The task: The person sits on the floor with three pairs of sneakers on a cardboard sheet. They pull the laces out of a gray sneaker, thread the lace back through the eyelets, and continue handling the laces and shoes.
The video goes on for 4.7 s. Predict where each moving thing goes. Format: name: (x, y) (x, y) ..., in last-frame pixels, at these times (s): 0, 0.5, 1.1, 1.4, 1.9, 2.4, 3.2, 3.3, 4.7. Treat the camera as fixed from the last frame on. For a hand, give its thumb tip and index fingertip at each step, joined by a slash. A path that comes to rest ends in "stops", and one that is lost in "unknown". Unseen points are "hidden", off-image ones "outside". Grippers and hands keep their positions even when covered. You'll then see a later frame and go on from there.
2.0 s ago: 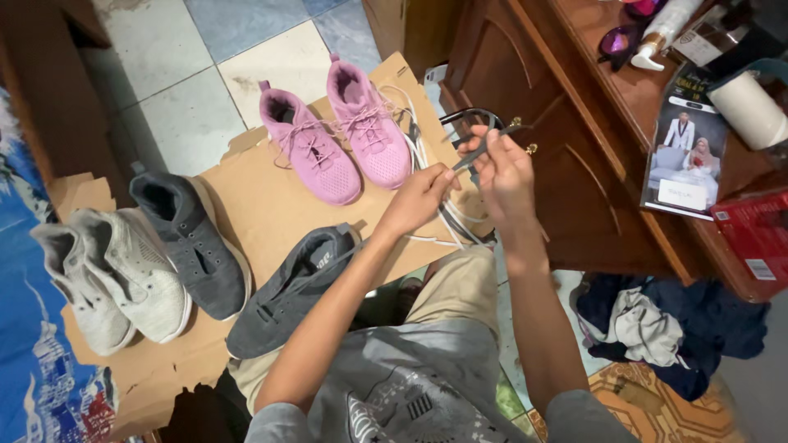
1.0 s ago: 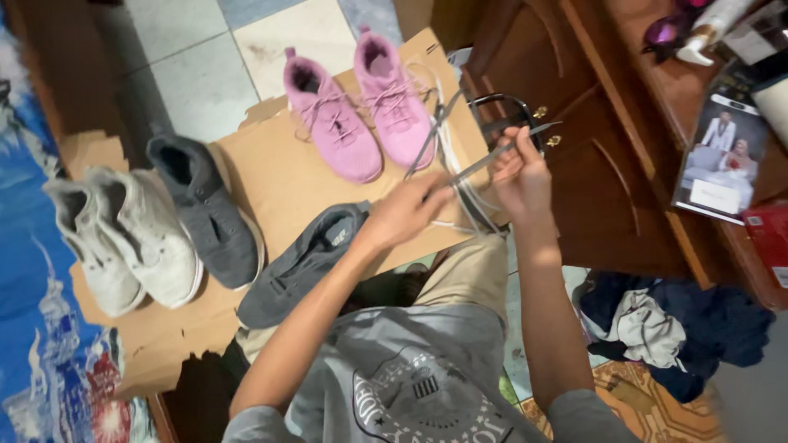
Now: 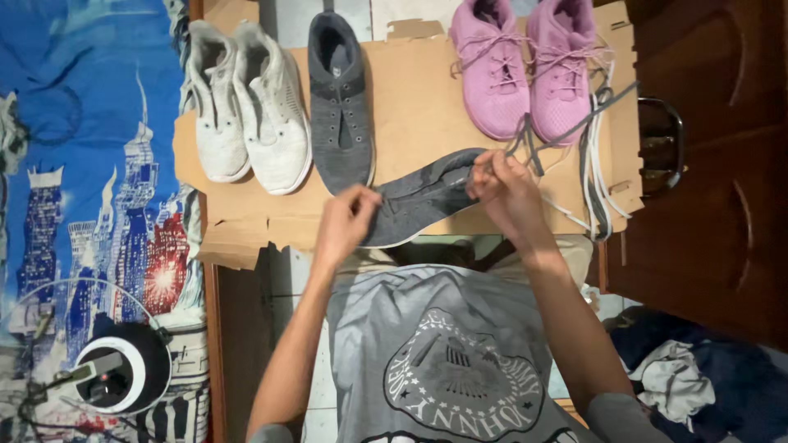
dark gray shoelace: (495, 170) (493, 167) (505, 160) (518, 159) (538, 170) (530, 162) (566, 189) (580, 199) (575, 204)
left hand: (376, 193)/(375, 196) (397, 209)/(387, 212) (405, 225)/(393, 228) (406, 221)/(393, 207) (455, 220)/(456, 176) (453, 220)/(459, 198) (538, 206)/(539, 187) (561, 207)/(552, 209) (570, 203)/(570, 212)
right hand: (503, 153)/(482, 160) (507, 150)/(489, 158) (540, 135)/(523, 143) (563, 129)/(540, 138) (562, 153)/(542, 166) (569, 131)/(542, 140) (696, 168)/(667, 168) (705, 180)/(677, 179) (676, 163)/(663, 141)

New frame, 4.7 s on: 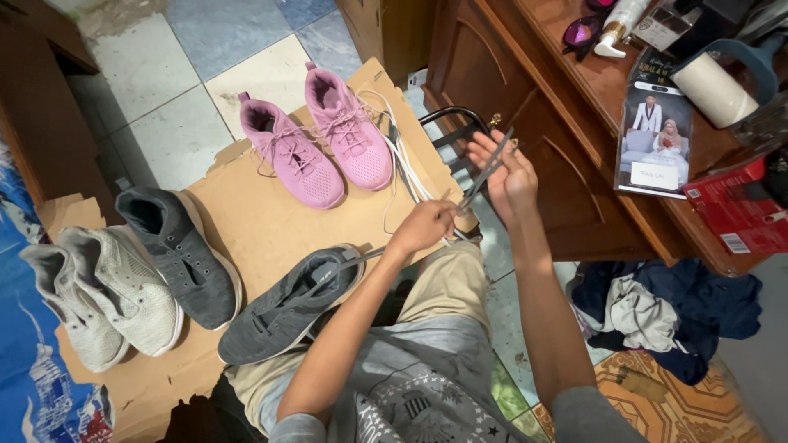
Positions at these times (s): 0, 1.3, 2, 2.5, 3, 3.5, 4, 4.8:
dark gray sneaker: (291, 305) (291, 305) (320, 290) (320, 291) (312, 294) (320, 289) (319, 289) (284, 308)
dark gray shoelace: (458, 208) (385, 216) (385, 223) (382, 225) (408, 226) (412, 218) (415, 217) (418, 209)
left hand: (453, 210)/(460, 216) (287, 241)/(288, 237) (314, 300)/(308, 308) (322, 323)/(319, 323) (323, 317)/(311, 320) (311, 297)/(308, 302) (315, 301)/(311, 305) (415, 236)/(399, 195)
right hand: (506, 137)/(491, 123) (402, 180)/(391, 194) (397, 180)/(384, 194) (396, 177)/(383, 192) (438, 152)/(425, 166) (449, 154)/(437, 171) (454, 149)/(443, 165) (459, 175)/(445, 185)

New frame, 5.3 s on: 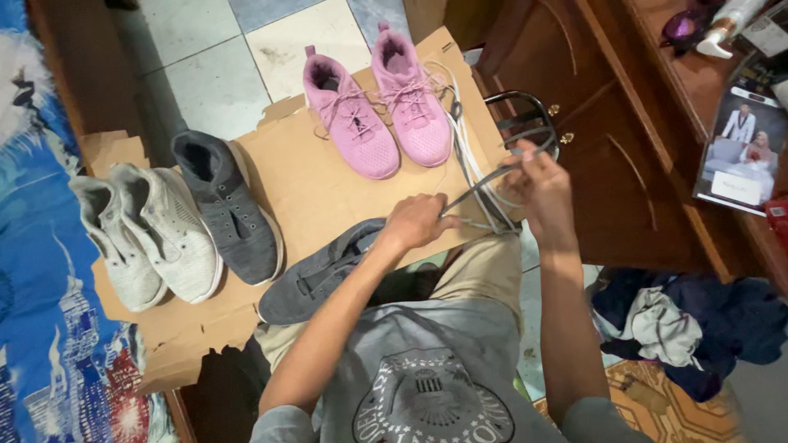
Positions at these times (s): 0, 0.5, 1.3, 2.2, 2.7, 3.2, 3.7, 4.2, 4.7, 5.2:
dark gray sneaker: (324, 273) (324, 273) (324, 273) (324, 273) (324, 273) (324, 273) (324, 273) (341, 269) (356, 257) (356, 255)
dark gray shoelace: (461, 199) (488, 173) (497, 185) (464, 212) (468, 207) (469, 208) (453, 232) (460, 229) (460, 229) (451, 229)
left hand: (455, 221)/(440, 213) (496, 175)/(496, 181) (501, 180)/(498, 184) (442, 226)/(436, 222) (445, 222)/(442, 213) (450, 220)/(444, 215) (416, 230)/(414, 194) (299, 274)/(295, 277) (335, 258)/(328, 264) (330, 266)/(317, 265)
right hand: (526, 155)/(512, 155) (520, 162)/(501, 162) (560, 129)/(542, 124) (578, 148)/(554, 139) (583, 148)/(558, 138) (591, 145)/(578, 131) (527, 153)/(515, 144) (406, 210)/(399, 198) (391, 232)/(388, 223) (418, 200)/(411, 204)

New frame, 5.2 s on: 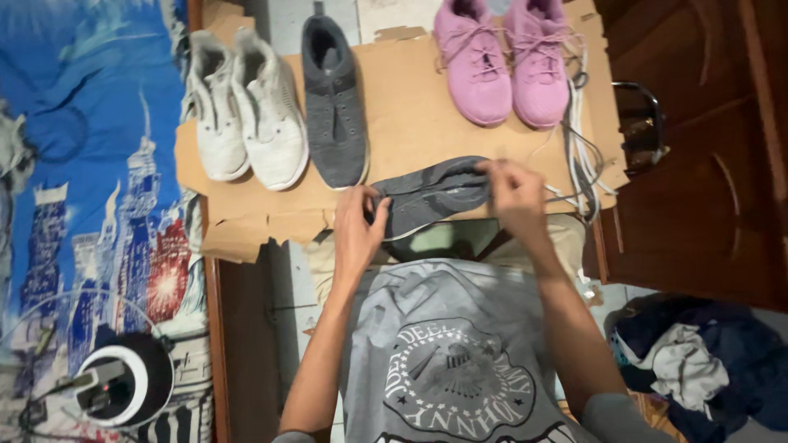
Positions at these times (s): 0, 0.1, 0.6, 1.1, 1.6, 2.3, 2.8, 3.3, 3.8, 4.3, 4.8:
dark gray sneaker: (421, 197) (419, 197) (389, 206) (395, 210) (416, 211) (424, 209) (426, 207) (423, 204) (420, 202) (430, 183) (427, 190)
dark gray shoelace: (523, 201) (533, 204) (534, 199) (533, 195) (503, 180) (514, 171) (516, 165) (509, 159) (487, 157) (443, 158) (431, 189)
left hand: (388, 202)/(376, 198) (403, 199)/(386, 181) (481, 196)/(484, 193) (555, 187)/(572, 165) (410, 189)/(398, 159) (402, 235)/(392, 190) (403, 232)/(392, 189) (426, 231)/(418, 178) (457, 189)/(450, 175) (409, 138)/(418, 153) (375, 177)/(417, 200)
right hand: (496, 164)/(485, 168) (570, 141)/(545, 148) (631, 155)/(653, 158) (490, 210)/(497, 197) (522, 168)/(506, 172) (544, 153)/(528, 160) (555, 143)/(538, 149) (522, 154)/(506, 153) (533, 118)/(522, 128) (504, 117)/(491, 122) (480, 145)/(473, 155)

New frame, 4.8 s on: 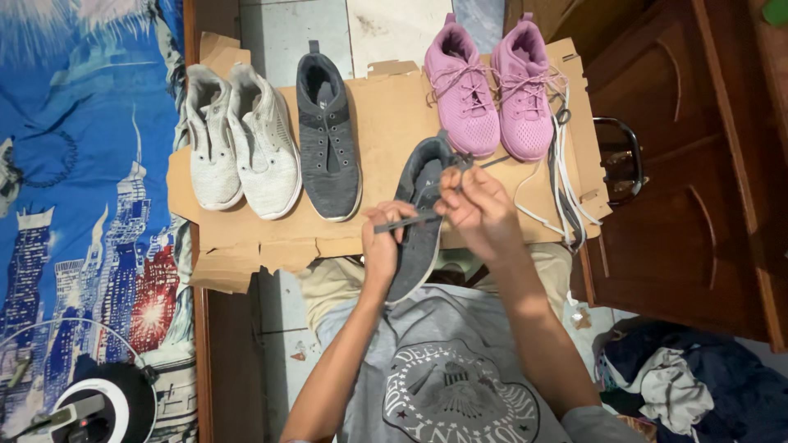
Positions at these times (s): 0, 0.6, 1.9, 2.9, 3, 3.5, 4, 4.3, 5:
dark gray sneaker: (417, 217) (404, 178) stops
dark gray shoelace: (422, 218) (409, 198) (437, 176) (424, 180) (423, 181) (439, 179) (410, 207) (393, 211) (417, 222)
left hand: (367, 206)/(408, 227) (350, 182)/(385, 206) (394, 178)/(390, 148) (385, 199)/(390, 198) (377, 199)/(383, 195) (409, 207)/(404, 192) (318, 229)/(314, 251) (241, 251)/(250, 266) (437, 241)/(442, 236)
right hand: (469, 176)/(463, 186) (453, 160)/(441, 168) (400, 215)/(403, 194) (405, 213)/(409, 209) (413, 208)/(417, 209) (467, 189)/(456, 199) (493, 184)/(483, 192) (521, 170)/(510, 176) (507, 188)/(494, 201)

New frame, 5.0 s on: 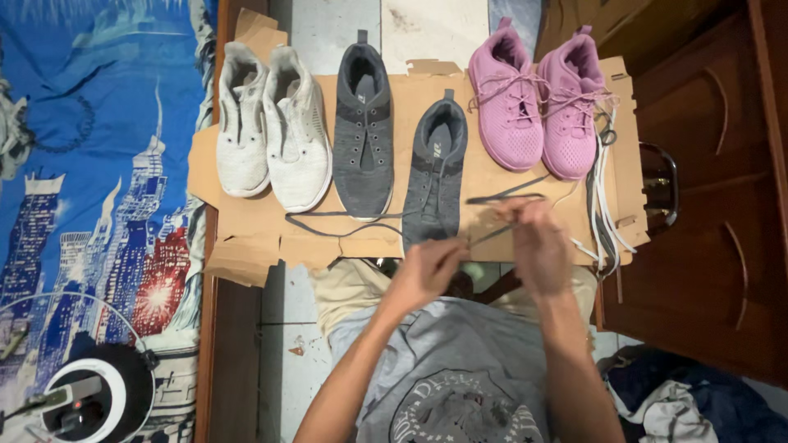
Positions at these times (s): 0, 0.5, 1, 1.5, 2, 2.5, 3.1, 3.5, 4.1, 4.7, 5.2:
dark gray shoelace: (441, 231) (439, 224) (421, 230) (408, 225) (409, 225) (421, 216) (422, 208) (418, 209) (415, 207) (414, 209) (393, 210)
left hand: (460, 253)/(464, 249) (367, 232)/(374, 236) (403, 238)/(399, 216) (418, 229)/(408, 216) (429, 244)/(420, 245) (419, 217)/(413, 209) (417, 203)/(415, 200) (412, 205)/(412, 199) (406, 200)/(404, 200) (410, 208)/(407, 197) (354, 192)/(353, 189)
right hand: (541, 207)/(525, 219) (621, 179)/(596, 183) (555, 176)/(527, 172) (481, 213)/(462, 207) (478, 217)/(468, 206) (448, 211)/(444, 204) (434, 204)/(436, 202) (429, 207)/(429, 203) stops

